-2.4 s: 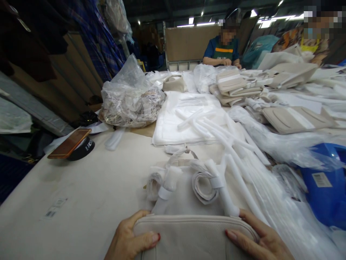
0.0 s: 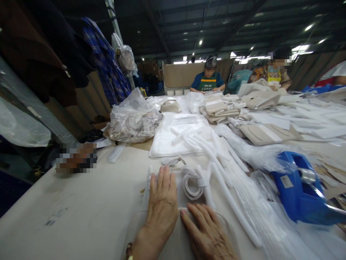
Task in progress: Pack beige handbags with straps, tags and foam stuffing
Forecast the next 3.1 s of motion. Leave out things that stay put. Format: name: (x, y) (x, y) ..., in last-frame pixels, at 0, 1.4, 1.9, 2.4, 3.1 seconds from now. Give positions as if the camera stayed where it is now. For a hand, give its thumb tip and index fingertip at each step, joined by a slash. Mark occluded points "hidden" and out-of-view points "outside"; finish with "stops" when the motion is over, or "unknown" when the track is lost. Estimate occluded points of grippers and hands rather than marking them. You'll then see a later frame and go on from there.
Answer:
beige handbag with coiled straps: (178, 219) (179, 205) (181, 193) (177, 195) (174, 197)
left hand: (169, 187)/(173, 174) (188, 167)/(186, 170) (179, 166)/(187, 162) unknown
right hand: (194, 228)/(182, 213) (196, 171)/(195, 169) (217, 213)/(208, 205) outside (240, 174)/(242, 175)

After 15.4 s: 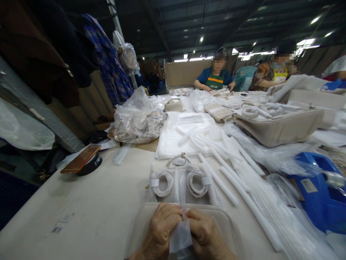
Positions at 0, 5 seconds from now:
right hand: (185, 227)/(184, 243) outside

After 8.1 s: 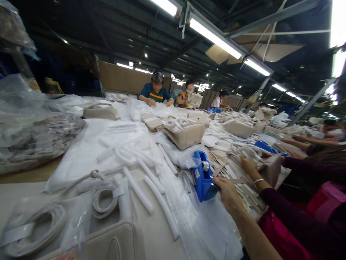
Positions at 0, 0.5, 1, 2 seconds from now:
clear plastic strip: hidden hidden (74, 244) outside
right hand: (215, 176)/(213, 180) (219, 198)/(219, 205) unknown

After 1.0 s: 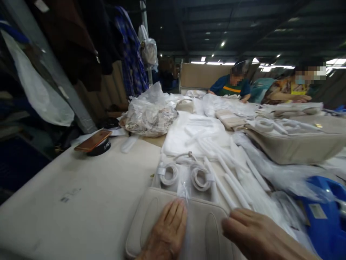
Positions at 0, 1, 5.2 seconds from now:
beige handbag with coiled straps: (187, 209) (183, 214) (219, 227)
left hand: (180, 233)/(188, 214) (166, 224)/(175, 216) unknown

